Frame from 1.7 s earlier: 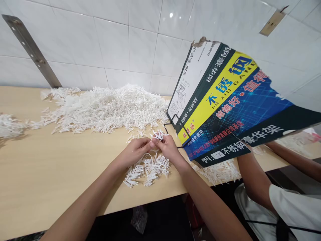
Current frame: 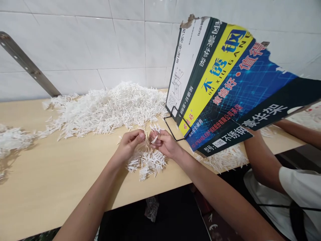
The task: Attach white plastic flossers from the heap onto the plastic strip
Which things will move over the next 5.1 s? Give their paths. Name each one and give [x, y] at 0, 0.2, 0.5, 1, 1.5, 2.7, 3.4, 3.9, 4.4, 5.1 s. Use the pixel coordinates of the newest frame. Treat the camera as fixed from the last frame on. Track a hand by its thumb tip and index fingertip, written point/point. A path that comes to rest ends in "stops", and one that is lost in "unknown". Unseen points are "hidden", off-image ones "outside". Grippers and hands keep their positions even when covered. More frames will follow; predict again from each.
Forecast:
branched white plastic strip with flosser clusters: [147, 155] [150, 153] [152, 152] [151, 152] [151, 152] outside outside outside outside [154, 234]
left hand: [146, 134]/[141, 144] [145, 131]/[144, 141] [153, 140]/[148, 144] [137, 127]/[142, 128] [141, 130]/[139, 138] [102, 236]/[96, 238] outside outside outside [161, 240]/[161, 210]
right hand: [153, 132]/[154, 139] [150, 129]/[155, 137] [149, 132]/[153, 140] [158, 126]/[160, 132] [157, 130]/[154, 135] [133, 155]/[128, 139] [170, 214]/[168, 214] outside [182, 230]/[175, 227] [163, 236]/[154, 227]

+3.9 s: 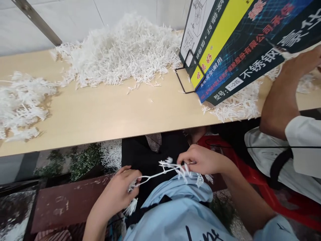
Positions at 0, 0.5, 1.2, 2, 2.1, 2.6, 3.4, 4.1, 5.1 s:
branched white plastic strip with flosser clusters: [163, 174] [155, 164] [157, 147] [160, 146] [160, 145] [141, 149] [144, 129] [146, 125] [143, 125]
left hand: [133, 185]/[143, 182] [126, 167]/[130, 160] [162, 150]/[163, 137] [154, 149]/[155, 143] [158, 149]/[160, 147] [149, 111]/[149, 121] [145, 105]/[150, 109] [145, 105]/[149, 105] [143, 105]/[146, 105]
right hand: [181, 168]/[182, 171] [178, 153]/[173, 151] [163, 148]/[157, 144] [166, 140]/[167, 139] [168, 138]/[169, 137] [152, 117]/[144, 108] [141, 101]/[142, 108] [145, 85]/[141, 79] [155, 73]/[154, 82]

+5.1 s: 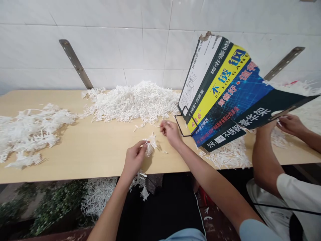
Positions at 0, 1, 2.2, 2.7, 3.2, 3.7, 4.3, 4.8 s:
left hand: [148, 144]/[150, 143] [146, 142]/[146, 141] [146, 141]/[144, 144] [147, 143]/[144, 145] [149, 143]/[146, 144] [148, 141]/[144, 143] [149, 140]/[145, 142] [143, 137]/[141, 142]
right hand: [160, 120]/[158, 125] [164, 117]/[159, 120] [162, 121]/[159, 126] [160, 122]/[159, 125] [161, 124]/[160, 130] [154, 127]/[154, 133] [148, 138]/[149, 140] [154, 126]/[151, 121]

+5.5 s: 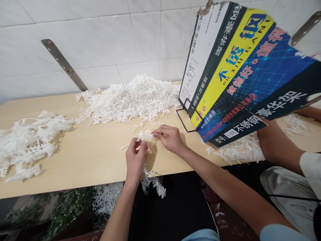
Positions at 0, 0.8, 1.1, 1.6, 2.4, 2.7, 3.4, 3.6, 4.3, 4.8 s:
branched white plastic strip with flosser clusters: [148, 163] [150, 163] [154, 163] [155, 161] [154, 162] [154, 162] [151, 163] [152, 162] [151, 167] [153, 164]
small forked white plastic piece: hidden hidden hidden [168, 202] [168, 202] [168, 202] [167, 221] [166, 221] hidden hidden
left hand: [147, 140]/[144, 146] [150, 142]/[147, 154] [153, 143]/[149, 156] [154, 141]/[150, 155] [153, 140]/[150, 153] [152, 142]/[149, 154] [150, 141]/[149, 153] [151, 141]/[149, 153] [149, 139]/[150, 147] [153, 139]/[154, 147]
right hand: [153, 133]/[151, 135] [147, 142]/[149, 144] [163, 119]/[161, 128] [162, 121]/[161, 130] [152, 132]/[149, 134] [163, 116]/[159, 121] [172, 224]/[172, 226] [170, 222]/[172, 223] [152, 139]/[150, 139] [157, 129]/[154, 129]

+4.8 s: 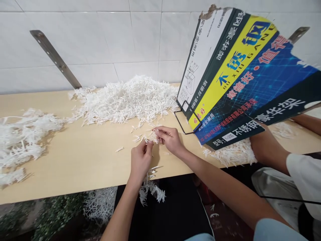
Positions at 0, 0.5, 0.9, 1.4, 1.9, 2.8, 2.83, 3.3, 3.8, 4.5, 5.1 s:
branched white plastic strip with flosser clusters: [150, 167] [153, 169] [150, 170] [149, 172] [151, 171] [153, 173] [154, 172] [151, 173] [154, 172] [151, 176] [173, 198]
left hand: [151, 141]/[152, 149] [151, 143]/[152, 152] [148, 141]/[150, 150] [147, 144]/[148, 152] [146, 141]/[149, 149] [150, 143]/[151, 150] [151, 143]/[151, 150] [147, 140]/[149, 146] [149, 140]/[149, 150] [143, 146]/[145, 146] [172, 197]/[169, 177]
right hand: [156, 131]/[152, 131] [161, 124]/[161, 128] [151, 135]/[147, 136] [160, 126]/[158, 127] [153, 132]/[155, 139] [153, 132]/[154, 134] [154, 130]/[155, 133] [154, 129]/[149, 122] [152, 140]/[150, 139] [158, 140]/[152, 139] [169, 184]/[166, 183]

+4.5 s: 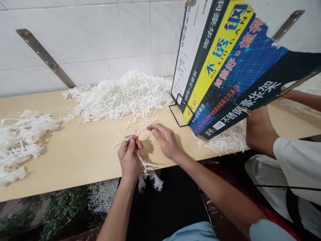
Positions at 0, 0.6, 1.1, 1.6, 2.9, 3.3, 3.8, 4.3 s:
branched white plastic strip with flosser clusters: [145, 166] [166, 184] [164, 191] [184, 185] [198, 180] [189, 170] [177, 162] [180, 159]
left hand: [136, 138]/[138, 139] [165, 183]/[164, 166] [167, 200]/[160, 177] [155, 205]/[165, 204] [181, 164]/[186, 161] [193, 163]/[188, 159] [168, 152]/[167, 157] unknown
right hand: [151, 132]/[146, 131] [162, 172]/[160, 172] [183, 165]/[188, 159] [218, 169]/[229, 167] [199, 171]/[201, 180] [191, 167]/[192, 174] [168, 154]/[172, 160] [178, 142]/[185, 152]

